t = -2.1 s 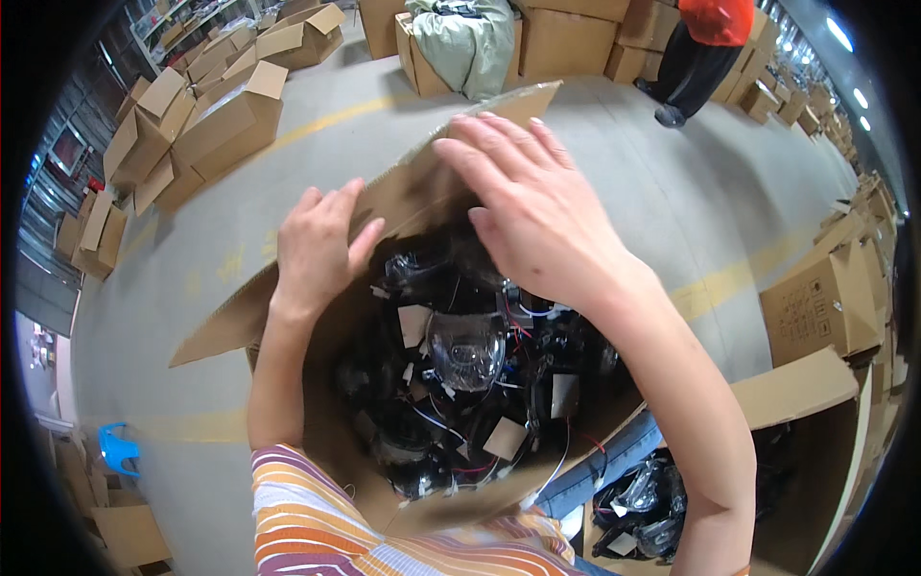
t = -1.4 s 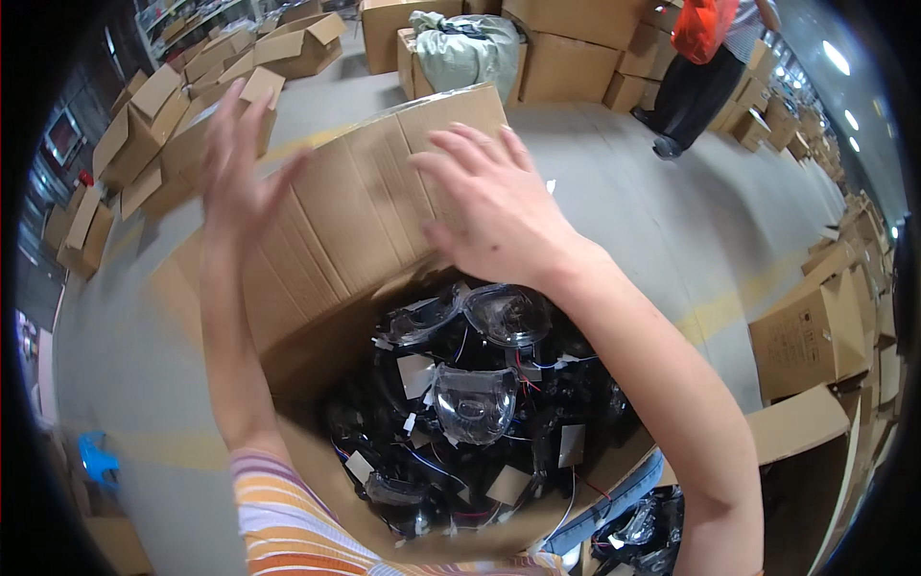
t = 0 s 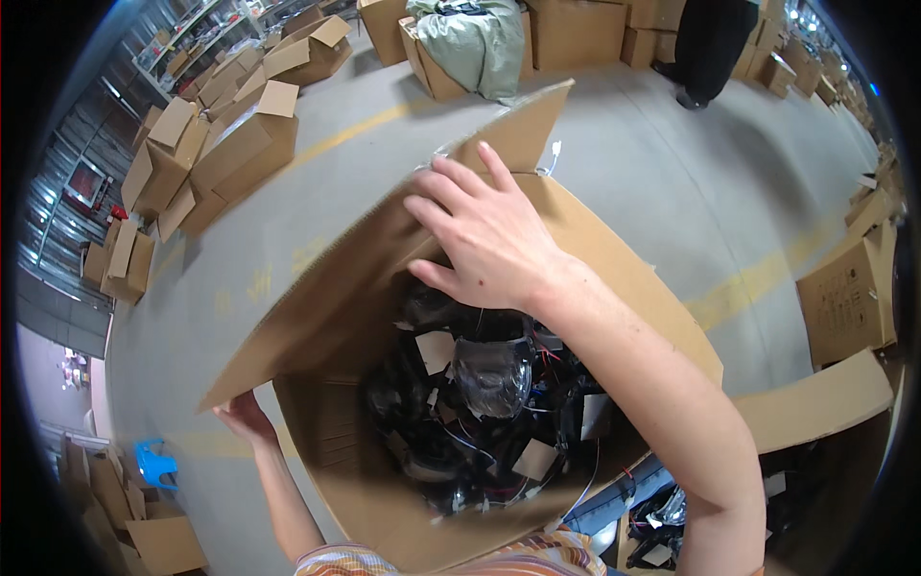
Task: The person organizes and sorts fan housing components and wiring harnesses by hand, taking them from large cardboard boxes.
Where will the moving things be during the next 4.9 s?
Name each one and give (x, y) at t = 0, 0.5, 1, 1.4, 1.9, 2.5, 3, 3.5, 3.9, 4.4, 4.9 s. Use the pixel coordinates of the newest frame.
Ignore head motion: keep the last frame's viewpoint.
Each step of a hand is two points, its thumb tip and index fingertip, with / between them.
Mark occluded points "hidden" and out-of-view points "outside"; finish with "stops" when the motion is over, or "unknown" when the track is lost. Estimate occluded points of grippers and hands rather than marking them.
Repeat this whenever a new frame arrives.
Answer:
large cardboard box of lamp housings: (468, 367) (486, 360) (480, 351) (468, 347) (477, 353) (507, 427) (522, 426) (485, 404) (460, 392) (445, 378) (488, 396)
left hand: (214, 397)/(226, 379) (239, 420)/(250, 414) (386, 265)/(389, 266) (373, 225)/(380, 234) (380, 236)/(381, 239) (320, 545)/(304, 528) (352, 554)/(335, 531) (333, 557)/(331, 538) (342, 536)/(330, 515) (345, 506)/(336, 489) (585, 326)/(585, 304)
right hand: (418, 249)/(419, 189) (430, 237)/(428, 176) (425, 229)/(419, 172) (507, 288)/(514, 252) (711, 447)/(714, 418) (737, 505)/(738, 488) (708, 538)/(707, 527) (669, 561)/(673, 550) (653, 563)/(657, 553) (634, 570)/(638, 559) (639, 567)/(643, 555)

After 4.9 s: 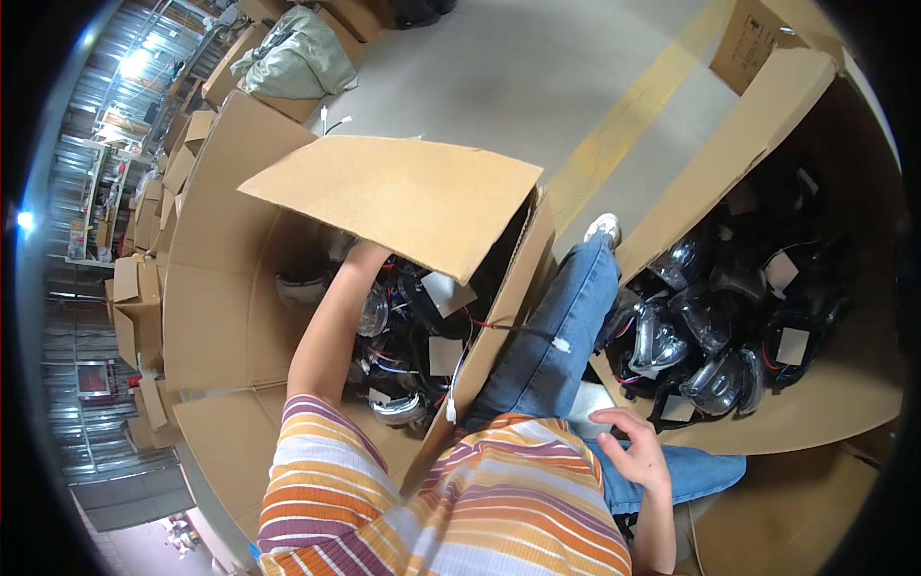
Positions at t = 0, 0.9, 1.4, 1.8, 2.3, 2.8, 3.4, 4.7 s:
large cardboard box of lamp housings: (374, 317) (373, 230) (378, 243) (495, 290) stops
test cable with white connector: hidden hidden hidden hidden hidden hidden (559, 490) (655, 500)
left hand: (408, 216)/(402, 200) (468, 127)/(461, 126) (453, 147)/(452, 147) (475, 212)/(481, 206) (592, 368)/(607, 364) (592, 456)/(596, 449) (603, 451)/(612, 445) (624, 526)/(621, 521)
right hand: (602, 436)/(600, 419) (522, 90)/(510, 110) (549, 530)/(465, 493) unknown

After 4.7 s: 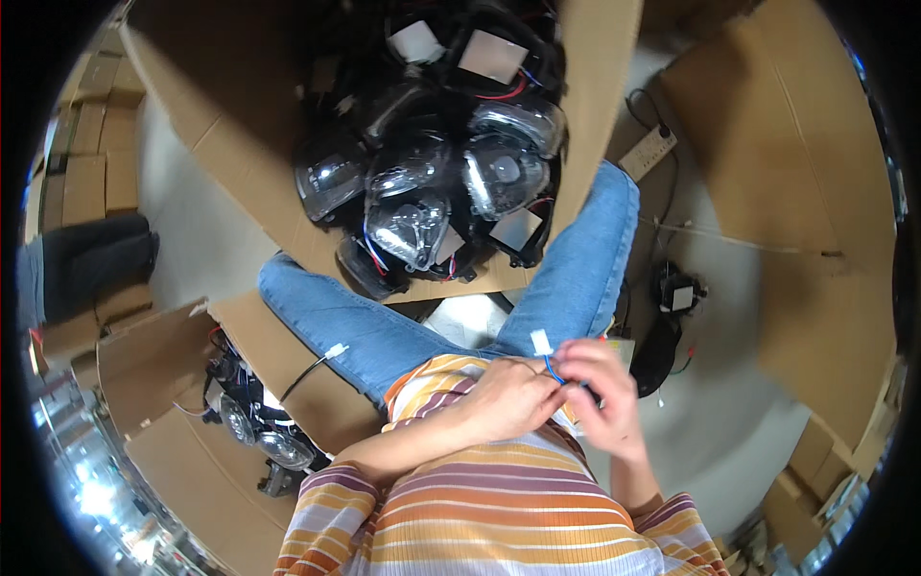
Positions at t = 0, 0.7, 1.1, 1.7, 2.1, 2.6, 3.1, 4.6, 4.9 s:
test cable with white connector: (544, 346) (510, 340) (511, 342) (476, 355) (491, 358) (493, 373) (481, 347) (502, 387) (546, 362)
black lamp housing with wires: (368, 268) (368, 268) (353, 267) (364, 254) (447, 315) (434, 296) (425, 283) (416, 306) (323, 387)
left hand: (563, 391)/(557, 389) (396, 251)/(378, 238) (379, 263)/(350, 249) (352, 273)/(371, 271) (382, 303)/(393, 276) (467, 362)/(479, 303) (461, 352)/(475, 300) (434, 401)/(442, 399) (222, 508)/(226, 490)
right hand: (580, 380)/(579, 367) (524, 353)/(522, 348) (524, 354)/(524, 350) (502, 363)/(498, 353) (516, 369)/(520, 361) (509, 373)/(509, 366) (497, 353)/(502, 354) (525, 385)/(523, 378) (558, 362)/(558, 353)

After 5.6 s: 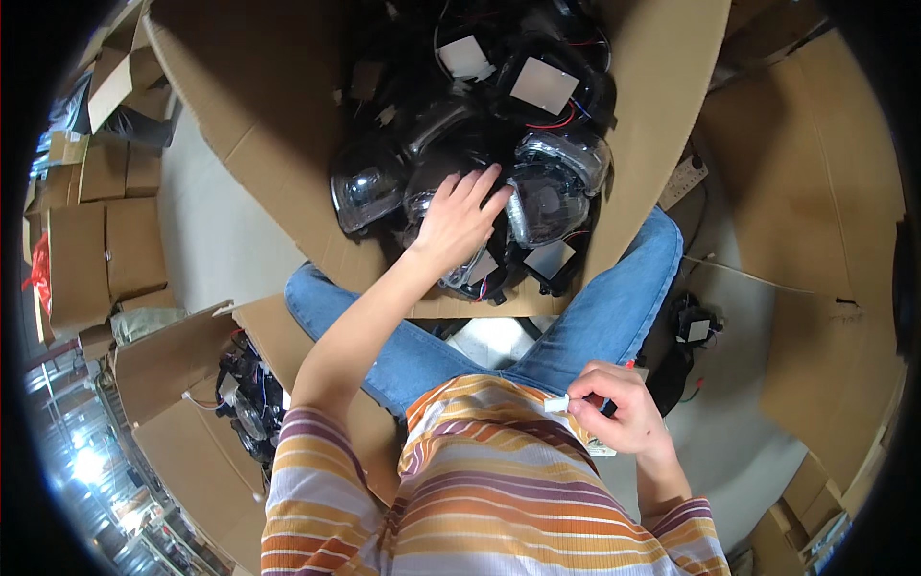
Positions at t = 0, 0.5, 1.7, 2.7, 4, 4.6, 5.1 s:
test cable with white connector: (557, 405) (569, 379) (535, 415) (523, 418) (554, 414) (540, 419) (580, 407)
black lamp housing with wires: (443, 187) (411, 237) (427, 332) (474, 333) (464, 328) (469, 327) (349, 390)
left hand: (480, 223)/(499, 189) (402, 200)/(416, 168) (431, 311)/(450, 291) (492, 429)/(521, 399) (474, 410)/(497, 398) (489, 431)/(491, 437) (237, 530)/(249, 510)
right hand: (572, 405)/(575, 402) (582, 385)/(586, 379) (553, 419)/(554, 414) (539, 430)/(545, 424) (572, 415)/(570, 406) (556, 426)/(560, 417) (590, 412)/(591, 403)

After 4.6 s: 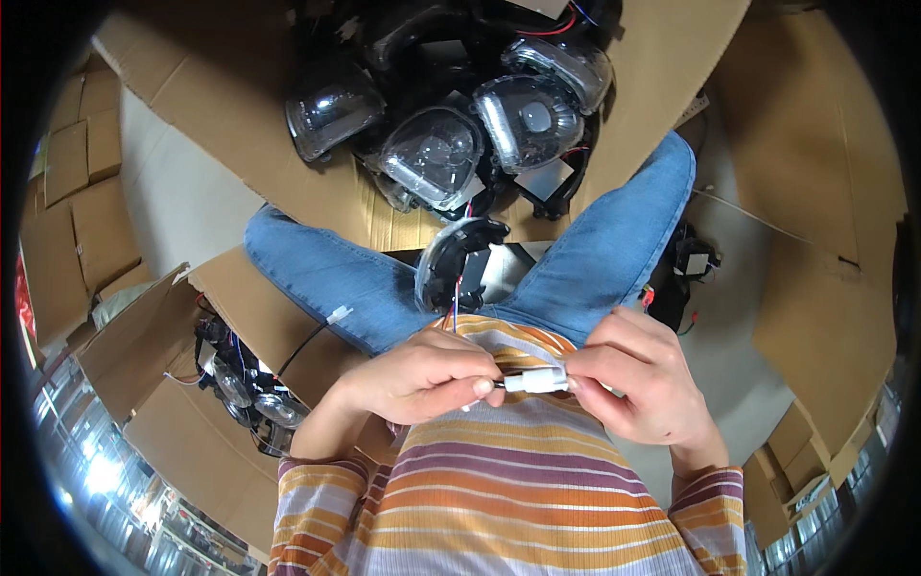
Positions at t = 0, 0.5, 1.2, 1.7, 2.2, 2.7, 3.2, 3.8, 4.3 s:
test cable with white connector: (554, 376) (597, 355) (572, 330) (550, 325) (546, 337) (660, 410) (601, 442) (591, 359) (524, 405)
black lamp housing with wires: (458, 262) (319, 350) hidden hidden hidden hidden hidden hidden hidden
black lamp housing with wires: (432, 156) (432, 156) (435, 158) (443, 178) (469, 220) (456, 235) (381, 227) (376, 275) (432, 292)
left hand: (491, 392)/(494, 398) (228, 540)/(236, 511) (424, 165)/(399, 143) (493, 227)/(489, 198) (486, 197)/(471, 188) (446, 195)/(447, 210) (454, 288)/(458, 250) (456, 374)/(487, 345) (463, 401)/(489, 375)
right hand: (574, 382)/(580, 373) (609, 361)/(610, 352) (589, 337)/(594, 333) (570, 332)/(571, 325) (564, 343)/(566, 335) (670, 409)/(668, 403) (613, 441)/(611, 432) (594, 362)/(590, 350) (544, 407)/(547, 393)

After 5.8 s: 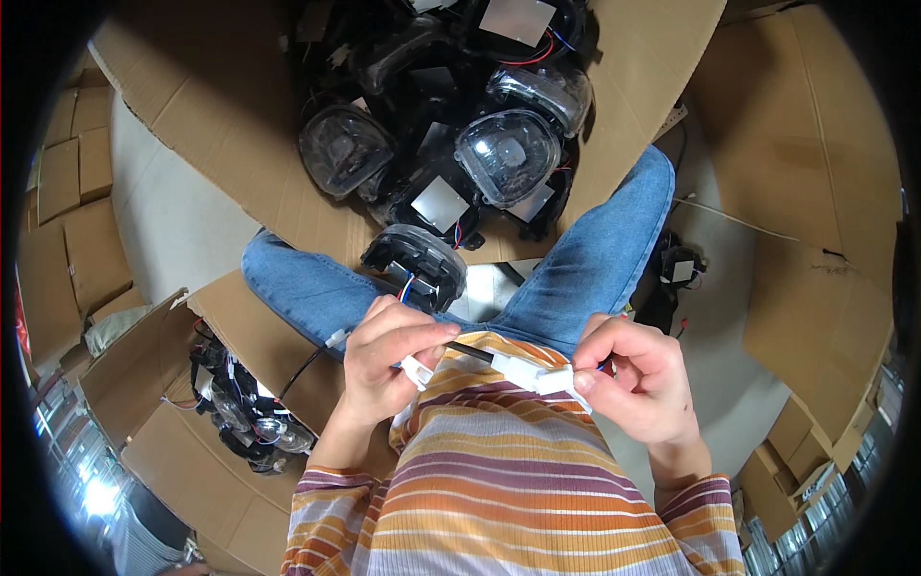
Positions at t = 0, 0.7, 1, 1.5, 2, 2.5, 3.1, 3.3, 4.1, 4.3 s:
test cable with white connector: (557, 380) (584, 354) (564, 363) (594, 369) (553, 389) (603, 379) (542, 387) (535, 373) (589, 399) (580, 403)
black lamp housing with wires: (417, 264) (247, 431) (257, 460) hidden hidden hidden hidden hidden hidden hidden
black lamp housing with wires: (439, 206) (439, 206) (439, 206) (439, 206) (420, 252) (438, 307) (464, 278) (457, 281) (455, 295) (462, 304)
left hand: (442, 349)/(452, 330) (187, 505)/(177, 490) (230, 487)/(210, 466) (460, 250)/(457, 244) (417, 281)/(424, 271) (482, 353)/(504, 334) (485, 357)/(495, 339) (478, 357)/(488, 342) (469, 374)/(492, 357) (473, 379)/(491, 374)
right hand: (575, 379)/(582, 376) (598, 357)/(601, 351) (585, 363)/(588, 358) (608, 371)/(611, 367) (575, 387)/(577, 379) (615, 385)/(620, 378) (556, 393)/(559, 387) (549, 382)/(554, 381) (606, 396)/(611, 390) (600, 398)/(603, 388)

